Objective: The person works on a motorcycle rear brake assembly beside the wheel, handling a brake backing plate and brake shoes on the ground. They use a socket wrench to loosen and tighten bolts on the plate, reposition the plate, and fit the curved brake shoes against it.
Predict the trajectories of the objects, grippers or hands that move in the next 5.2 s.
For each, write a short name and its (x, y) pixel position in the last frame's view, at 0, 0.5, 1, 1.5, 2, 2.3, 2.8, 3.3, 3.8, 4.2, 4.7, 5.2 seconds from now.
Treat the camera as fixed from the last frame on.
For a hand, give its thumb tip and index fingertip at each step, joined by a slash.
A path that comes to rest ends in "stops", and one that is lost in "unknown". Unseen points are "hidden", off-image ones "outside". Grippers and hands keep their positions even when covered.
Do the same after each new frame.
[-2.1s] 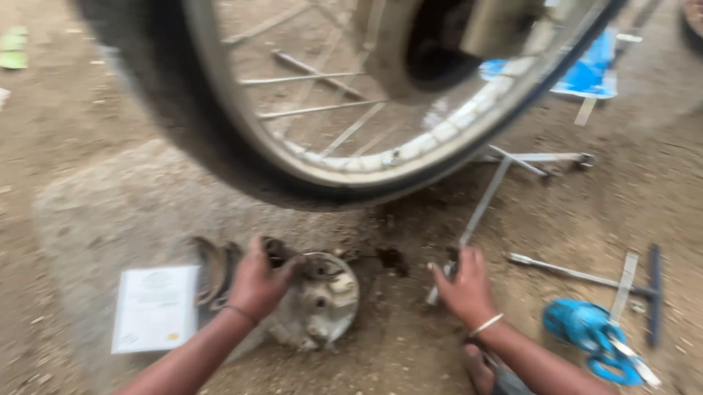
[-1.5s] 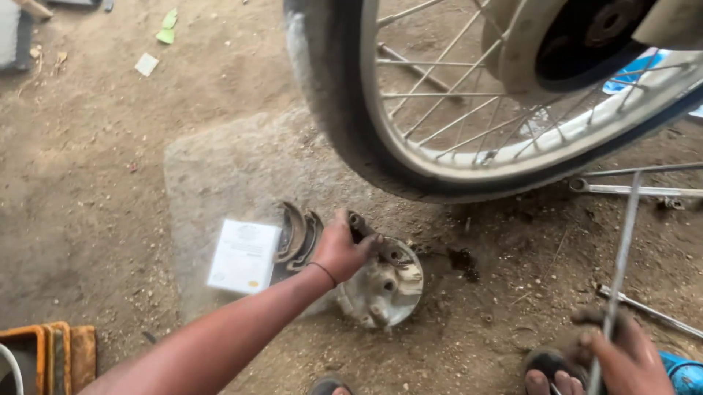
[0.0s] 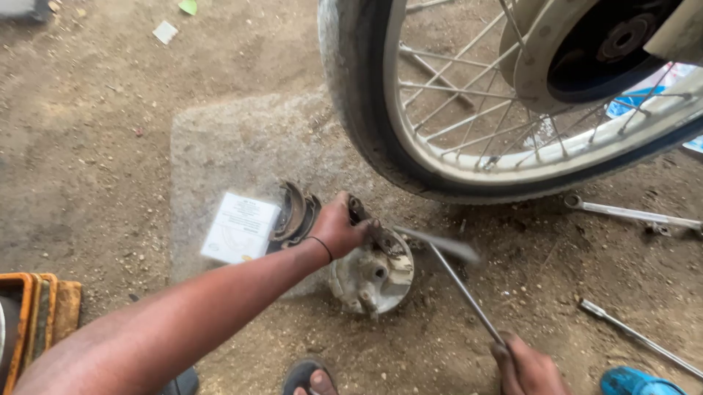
steel T-handle socket wrench: (470, 302) (463, 303) (450, 309) (472, 314) (461, 312) (461, 311) (470, 309) (477, 313) (481, 317) (473, 313) (497, 297) (466, 316)
left hand: (374, 228)/(357, 219) (377, 227)/(357, 218) (381, 224)/(368, 211) (381, 225)/(361, 212) (382, 228)/(358, 213) (380, 227)/(358, 211) (377, 223)/(358, 205) (377, 225)/(357, 213) (369, 211)/(354, 213) (361, 214)/(355, 209) (376, 237)/(362, 229) (364, 269)/(353, 223)
right hand: (495, 346)/(495, 349) (493, 350)/(488, 353) (486, 353)/(489, 362) (500, 353)/(496, 356) (492, 352)/(498, 360) (494, 356)/(499, 366) (507, 360)/(506, 355) (498, 351)/(500, 348) (501, 351)/(501, 355) (497, 349)/(498, 350) (508, 345)/(506, 352) (496, 351)/(494, 355)

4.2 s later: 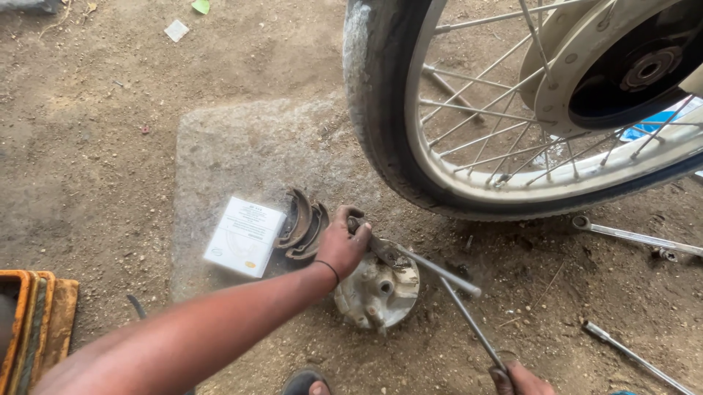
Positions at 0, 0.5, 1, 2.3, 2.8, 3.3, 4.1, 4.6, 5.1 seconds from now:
round metal brake backing plate with lever arm: (378, 286) (382, 291) (384, 291) (380, 273) stops
steel T-handle socket wrench: (475, 327) (499, 312) (468, 330) (465, 304) (473, 305) (535, 299) (561, 307) stops
left hand: (368, 225)/(361, 218) (382, 248)/(368, 239) (369, 280)/(360, 233) (372, 248)/(377, 201) (374, 245)/(376, 196) (405, 307)/(423, 294) (374, 309)/(374, 284) (377, 301)/(382, 291) (376, 302)/(379, 294)
right hand: (497, 363)/(497, 364) (508, 361)/(505, 367) (496, 366)/(493, 370) (489, 351)/(495, 352) (491, 345)/(499, 348) (534, 358)/(536, 358) (464, 340)/(457, 330) (422, 322)/(416, 331) (404, 323)/(403, 332)

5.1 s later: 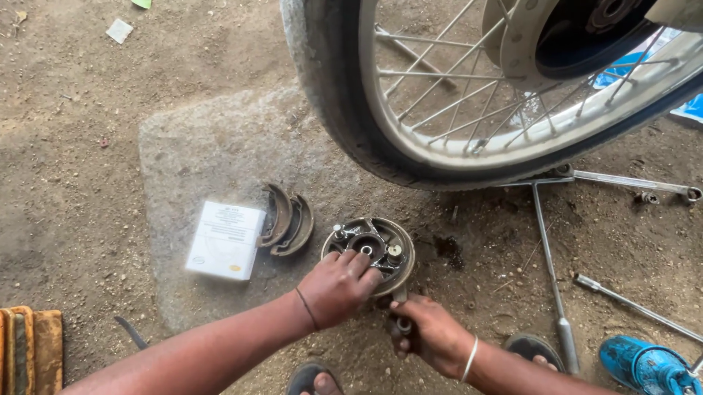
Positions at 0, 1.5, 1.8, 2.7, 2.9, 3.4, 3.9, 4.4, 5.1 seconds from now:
steel T-handle socket wrench: (550, 267) (550, 267) (550, 267) (550, 267) (550, 267) (550, 267) (550, 267) (538, 262) (477, 272)
left hand: (364, 286)/(366, 277) (365, 293)/(374, 261) (378, 276)/(374, 251) (342, 217)/(347, 226) (337, 237)/(337, 242) (353, 297)/(347, 300) (345, 245)/(330, 218) (332, 253)/(307, 232) (327, 245)/(315, 253)
right hand: (395, 302)/(396, 311) (402, 291)/(390, 296) (412, 279)/(396, 287) (397, 280)/(386, 283) (394, 279)/(384, 282) (402, 269)/(399, 258) (408, 268)/(409, 257) (521, 275)/(543, 270) (496, 305)/(491, 296)

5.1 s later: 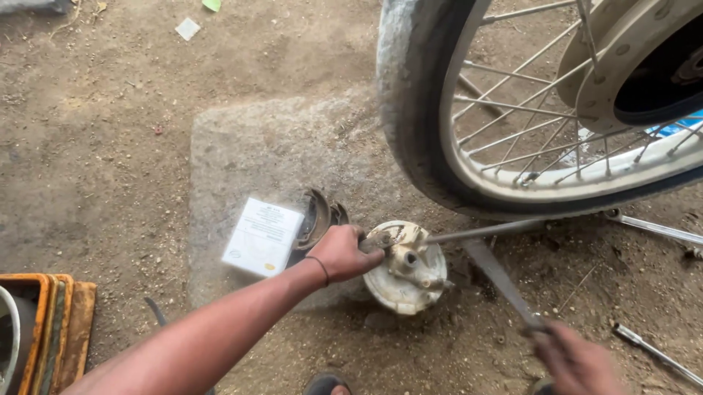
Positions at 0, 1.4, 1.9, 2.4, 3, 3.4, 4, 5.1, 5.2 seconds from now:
round metal brake backing plate with lever arm: (404, 268) (413, 268) (416, 268) (416, 264) (418, 266) (411, 259) (408, 254) (420, 272) (419, 269)
steel T-handle socket wrench: (521, 307) (518, 303) (505, 309) (620, 333) (631, 318) stops
left hand: (377, 255)/(361, 260) (367, 247)/(378, 232) (390, 264)/(386, 221) (390, 255)/(379, 231) (391, 255)/(382, 224) (392, 251)/(386, 220) (394, 251)/(384, 222) (400, 256)/(390, 226) (401, 255)/(389, 225)
right hand: (535, 344)/(529, 334) (519, 319)/(511, 324) (510, 327)/(502, 333) (614, 362)/(607, 369) (578, 345)/(603, 331) (401, 281)/(422, 219) (399, 273)/(430, 225) (593, 335)/(623, 330) (601, 337)/(643, 329)

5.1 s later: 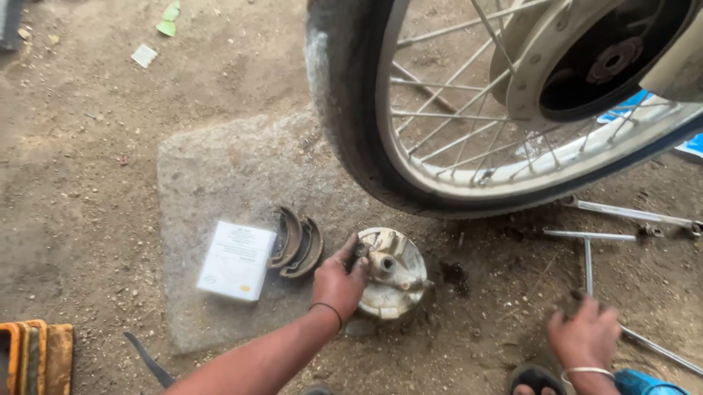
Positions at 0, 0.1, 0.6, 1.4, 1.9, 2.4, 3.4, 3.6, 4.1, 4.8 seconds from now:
round metal brake backing plate with lever arm: (387, 273) (385, 270) (388, 272) (388, 265) (387, 267) (388, 263) stops
steel T-handle socket wrench: (590, 287) (588, 290) (617, 294) (454, 264) (434, 271) (418, 262) (406, 270) (423, 255) (428, 265) (420, 256)
left hand: (365, 260)/(354, 233) (366, 260)/(354, 232) (367, 258)/(354, 232) (365, 261)/(354, 231) (364, 261)/(353, 233) (367, 264)/(324, 241) (365, 269)/(338, 246) (366, 271)/(339, 247) (366, 256)/(355, 251) (361, 257)/(352, 270)
right hand: (557, 312)/(584, 304) (565, 313)/(600, 300) (599, 311)/(601, 299) (462, 283)/(452, 261) (451, 299)/(440, 271) (436, 290)/(429, 259) (441, 292)/(423, 256) (443, 280)/(429, 244) (451, 282)/(441, 259) (442, 278)/(432, 253)

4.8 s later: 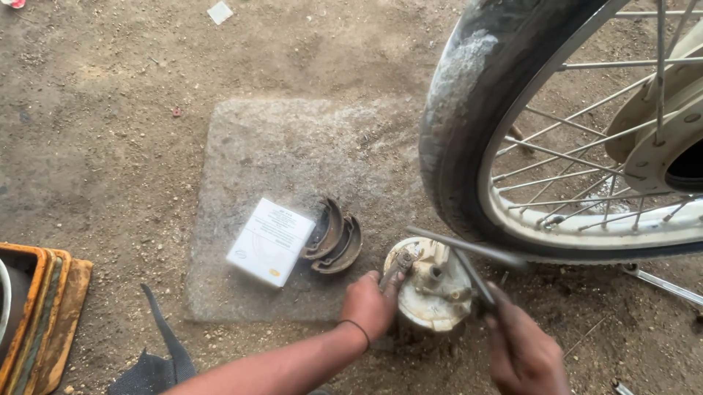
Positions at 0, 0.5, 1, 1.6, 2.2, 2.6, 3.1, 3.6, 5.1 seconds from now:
round metal brake backing plate with lever arm: (429, 283) (428, 282) (432, 280) (429, 280) (430, 280) (436, 288) (488, 288) (506, 281) (517, 334)
steel T-handle socket wrench: (489, 300) (500, 305) (509, 307) (498, 310) (467, 324) (469, 305) (652, 373) stops
left hand: (400, 274)/(385, 284) (394, 288)/(380, 265) (394, 284)/(391, 252) (424, 309)/(375, 234) (407, 302)/(403, 266) (446, 313)/(453, 292) (527, 346)/(536, 295) (563, 326)/(564, 293) (450, 311)/(452, 308)
right hand: (490, 322)/(484, 292) (499, 327)/(495, 302) (509, 330)/(508, 307) (490, 328)/(490, 313) (445, 334)/(463, 327) (456, 308)/(451, 294) (642, 363)/(631, 362) (574, 273)/(544, 285) (605, 372)/(564, 353)

